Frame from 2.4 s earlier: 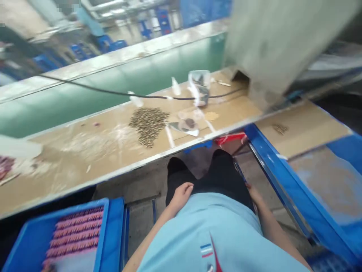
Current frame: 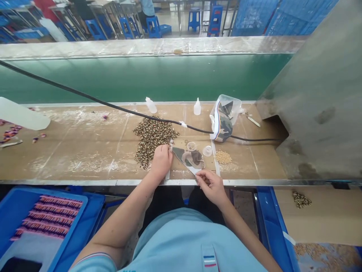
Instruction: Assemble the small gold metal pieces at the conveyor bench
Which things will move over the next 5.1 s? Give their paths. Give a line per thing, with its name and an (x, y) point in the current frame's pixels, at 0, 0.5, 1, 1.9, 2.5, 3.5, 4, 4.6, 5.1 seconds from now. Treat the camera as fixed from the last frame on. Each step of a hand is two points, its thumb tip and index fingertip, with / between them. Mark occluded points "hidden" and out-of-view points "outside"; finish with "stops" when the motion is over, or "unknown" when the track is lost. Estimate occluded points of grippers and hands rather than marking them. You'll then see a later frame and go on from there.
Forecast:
thin beige string: (193, 171) (194, 166) (194, 159) (190, 153) (190, 153) (191, 152) (190, 153) (192, 155) (192, 157)
left hand: (168, 152)/(170, 153) (185, 158)/(185, 158) (186, 158)/(184, 157) stops
right hand: (198, 177)/(196, 179) (203, 170)/(201, 171) (198, 144)/(201, 143) (197, 145)/(199, 148) (196, 150)/(198, 154) (197, 150)/(198, 152) (194, 145)/(197, 149) (202, 155)/(202, 158) (200, 157)/(199, 159)

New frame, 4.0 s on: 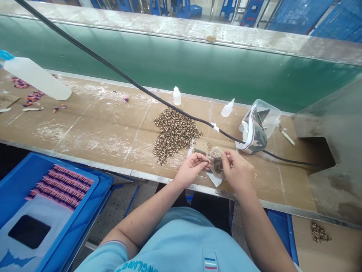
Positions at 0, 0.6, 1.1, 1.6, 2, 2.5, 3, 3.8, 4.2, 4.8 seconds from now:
thin beige string: (215, 160) (218, 163) (216, 165) (217, 164) (214, 165) (221, 169) (219, 173) stops
left hand: (210, 163)/(206, 161) (209, 162)/(205, 161) (209, 163)/(205, 161) (210, 163)/(206, 162) (211, 163)/(206, 161) (212, 164)/(206, 162) (211, 165)/(206, 162) (218, 172)/(211, 171) stops
right hand: (222, 153)/(222, 156) (230, 167)/(228, 168) (226, 167)/(223, 169) (227, 168)/(225, 168) (221, 156)/(218, 153) (252, 183)/(248, 184) (245, 179)/(243, 181) (221, 173)/(217, 172) (222, 174)/(219, 173) (222, 174)/(220, 174)

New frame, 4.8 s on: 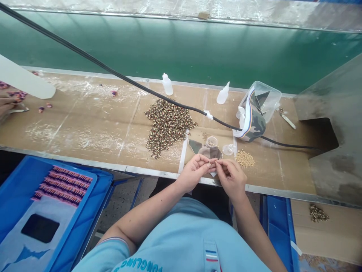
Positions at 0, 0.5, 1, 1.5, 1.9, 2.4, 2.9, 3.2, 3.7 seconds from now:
thin beige string: (214, 162) (215, 163) (216, 163) (216, 164) (216, 168) (214, 170) stops
right hand: (218, 164)/(216, 164) (218, 164)/(216, 163) (219, 164)/(217, 164) (219, 164)/(217, 164) (219, 167)/(217, 169) (218, 168)/(214, 170) stops

